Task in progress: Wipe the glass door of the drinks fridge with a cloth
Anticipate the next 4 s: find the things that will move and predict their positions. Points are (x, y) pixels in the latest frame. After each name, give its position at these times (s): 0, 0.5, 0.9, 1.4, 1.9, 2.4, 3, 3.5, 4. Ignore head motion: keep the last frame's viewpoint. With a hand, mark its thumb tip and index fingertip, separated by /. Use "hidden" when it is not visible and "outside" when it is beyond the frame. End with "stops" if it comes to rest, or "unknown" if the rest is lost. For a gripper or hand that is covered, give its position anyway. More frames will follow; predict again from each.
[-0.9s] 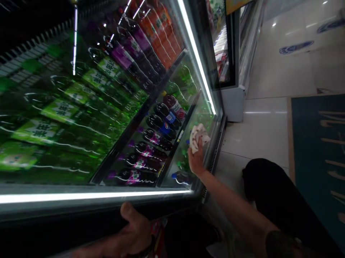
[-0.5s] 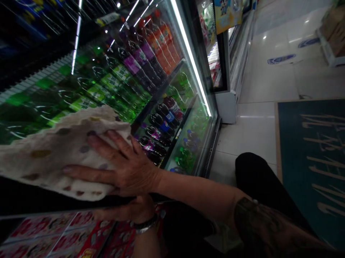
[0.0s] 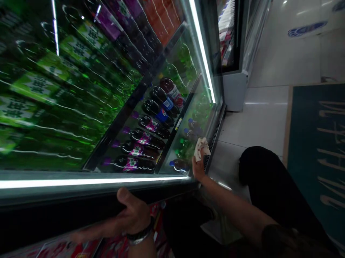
white spotted cleaning cloth: (150, 149) (192, 144) (16, 139) (151, 171) (186, 179) hidden hidden (125, 114) hidden
left hand: (128, 187)/(76, 205) (130, 187)/(78, 225) (105, 213)/(71, 220) unknown

